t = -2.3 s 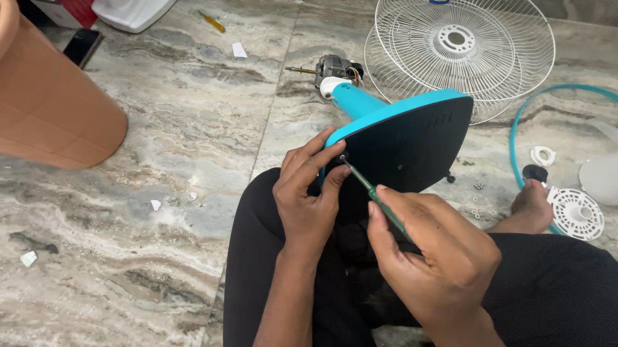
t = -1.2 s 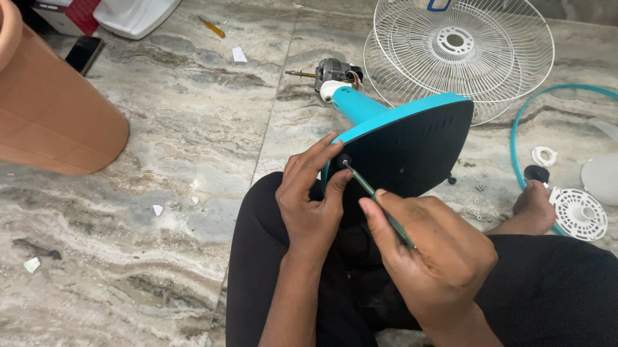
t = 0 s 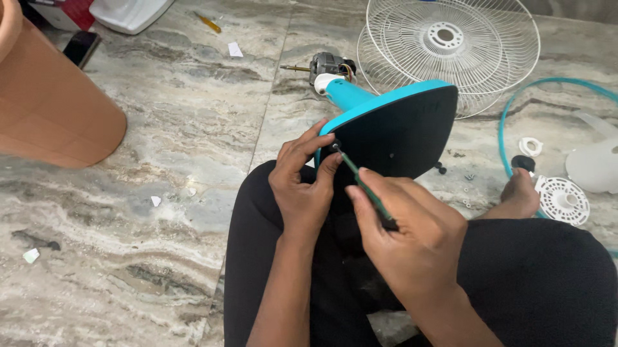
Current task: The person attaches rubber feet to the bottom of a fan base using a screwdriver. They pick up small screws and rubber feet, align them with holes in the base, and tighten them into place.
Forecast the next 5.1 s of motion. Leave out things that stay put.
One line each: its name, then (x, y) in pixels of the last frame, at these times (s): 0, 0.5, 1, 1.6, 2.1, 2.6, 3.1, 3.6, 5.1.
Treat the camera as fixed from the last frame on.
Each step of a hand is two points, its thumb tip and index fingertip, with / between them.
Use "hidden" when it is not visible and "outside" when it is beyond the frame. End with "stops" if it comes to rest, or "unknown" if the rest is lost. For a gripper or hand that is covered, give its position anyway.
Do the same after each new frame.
green screwdriver: (366, 188) (359, 183) (355, 186) (357, 181) (361, 182) (357, 180) (355, 179) (356, 176) (354, 182)
black rubber foot with screw: (334, 146) (331, 151) (327, 157) (336, 156) (335, 157) (337, 157) (335, 156) (339, 155) (332, 159)
left hand: (343, 153)/(332, 133) (338, 161)/(330, 140) (338, 165)/(326, 145) (346, 165)/(332, 142) (346, 164)/(332, 146) (348, 164)/(336, 146) (344, 164)/(333, 146) (349, 163)/(337, 145) (344, 167)/(332, 149)
right hand: (351, 190)/(366, 170) (358, 195)/(368, 178) (357, 200)/(367, 181) (357, 196)/(376, 201) (361, 197)/(372, 176) (362, 201)/(368, 182) (357, 195)/(367, 184) (360, 194)/(364, 183) (360, 200)/(365, 183)

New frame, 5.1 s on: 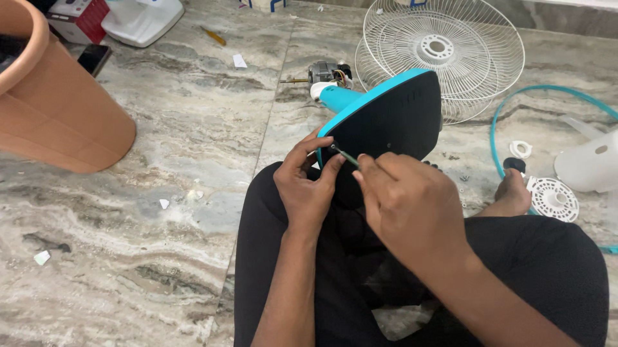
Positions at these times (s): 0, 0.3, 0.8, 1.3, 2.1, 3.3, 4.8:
right hand: (359, 176)/(363, 162) (354, 180)/(365, 171) (353, 165)/(357, 180) (360, 177)/(366, 162) (355, 164)/(358, 169) (358, 167)/(369, 166) (366, 161)/(367, 165)

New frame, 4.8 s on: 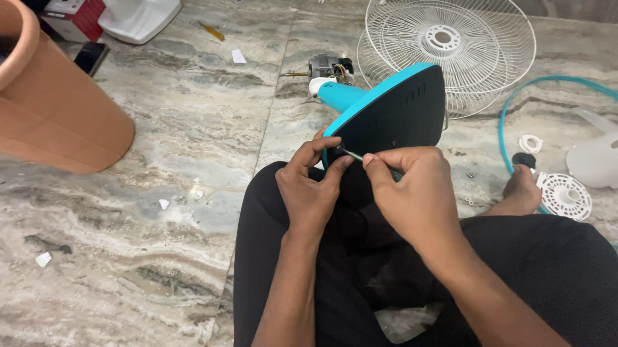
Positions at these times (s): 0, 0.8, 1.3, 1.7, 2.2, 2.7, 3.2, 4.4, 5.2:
turquoise fan base with black underside: (388, 113) (388, 118) (387, 115) (387, 114) (379, 132) stops
green screwdriver: (363, 160) (382, 145) (369, 151) (369, 148) (440, 169) (423, 170) (473, 150) (456, 156) (408, 166)
black rubber foot: (445, 167) (445, 167) (445, 167) (445, 167) (445, 167) (445, 167) (445, 167) (442, 164) (382, 159)
left hand: (351, 158)/(337, 140) (356, 153)/(325, 131) (347, 153)/(324, 132) (347, 152)/(325, 134) (344, 155)/(310, 132) (360, 172)/(317, 139) (360, 181)/(322, 142) (359, 177)/(350, 165) (372, 182)/(363, 158)
right hand: (367, 157)/(368, 162) (383, 155)/(387, 160) (342, 153)/(352, 140) (343, 153)/(350, 142) (413, 169)/(411, 166) (393, 171)/(399, 172) (457, 168)/(459, 168) (445, 172)/(456, 169) (372, 181)/(377, 171)

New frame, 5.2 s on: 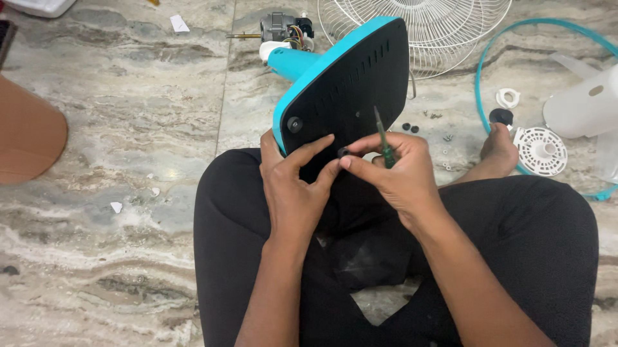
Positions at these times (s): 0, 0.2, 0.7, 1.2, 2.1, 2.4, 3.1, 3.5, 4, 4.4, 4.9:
green screwdriver: (383, 140) (378, 142) (399, 129) (459, 114) (445, 138) (441, 139) (434, 137) (436, 126) (429, 112) (377, 129) (369, 135)
black rubber foot: (343, 153) (339, 155) (340, 149) (335, 144) (330, 146) (328, 149) (325, 149) (324, 150) (320, 148) (317, 151) (313, 157)
small metal washer: hidden hidden hidden hidden hidden hidden hidden hidden (392, 124) (339, 151) (333, 156)
right hand: (344, 160)/(349, 148) (341, 163)/(344, 151) (361, 143)/(361, 134) (454, 142)/(464, 135) (448, 161)/(469, 152) (448, 160)/(467, 152) (449, 157)/(464, 153) (443, 146)/(452, 143) (396, 130)/(397, 123) (342, 152)/(343, 140) (336, 158)/(341, 142)

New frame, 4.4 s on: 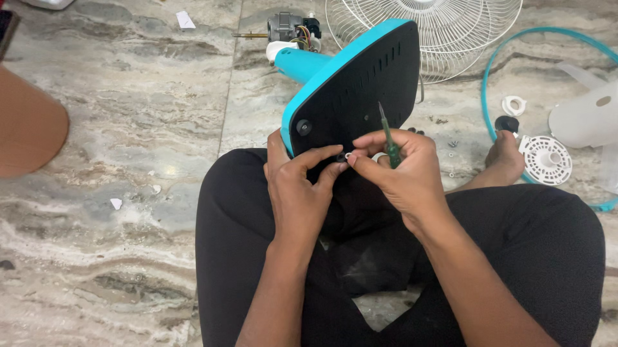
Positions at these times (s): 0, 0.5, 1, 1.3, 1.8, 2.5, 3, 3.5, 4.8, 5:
green screwdriver: (388, 135) (380, 140) (377, 138) (378, 136) (373, 140) (377, 137) (387, 131) (380, 130) (383, 138) (382, 137)
left hand: (346, 164)/(337, 147) (345, 164)/(338, 148) (344, 165)/(341, 151) (344, 165)/(341, 151) (343, 165)/(342, 149) (344, 160)/(339, 147) (351, 161)/(339, 147) (344, 154)/(339, 149) (338, 154)/(340, 146) (337, 155)/(338, 147)
right hand: (352, 157)/(354, 145) (346, 163)/(351, 147) (344, 167)/(347, 144) (345, 163)/(348, 141) (351, 158)/(374, 139) (348, 160)/(364, 140) (355, 150)/(374, 131) (351, 151)/(346, 142) (349, 161)/(347, 151) (345, 159)/(346, 151)

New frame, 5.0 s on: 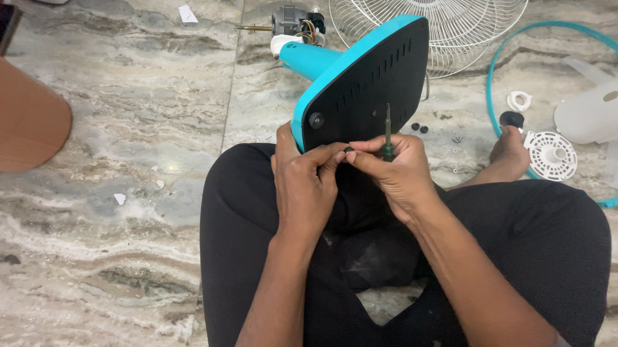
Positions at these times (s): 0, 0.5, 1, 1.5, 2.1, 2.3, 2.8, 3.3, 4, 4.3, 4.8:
green screwdriver: (388, 134) (391, 136) (392, 134) (388, 132) (389, 133) (388, 130) (387, 132) (389, 131) (387, 129) (385, 131) (408, 126)
left hand: (342, 151)/(344, 143) (340, 154)/(344, 144) (344, 152)/(346, 142) (343, 151)/(346, 139) (346, 153)/(347, 140) (351, 155)/(346, 138) (356, 163)/(347, 145) (352, 161)/(349, 146) (349, 157)/(346, 142) (354, 165)/(350, 143) (360, 162)/(346, 141)
right hand: (351, 156)/(351, 148) (352, 157)/(354, 151) (355, 156)/(355, 151) (356, 154)/(348, 146) (355, 156)/(355, 146) (359, 152)/(354, 144) (356, 156)/(354, 148) (356, 155)/(371, 134) (358, 155)/(371, 131) (356, 157)/(373, 136) (377, 139)/(385, 137)

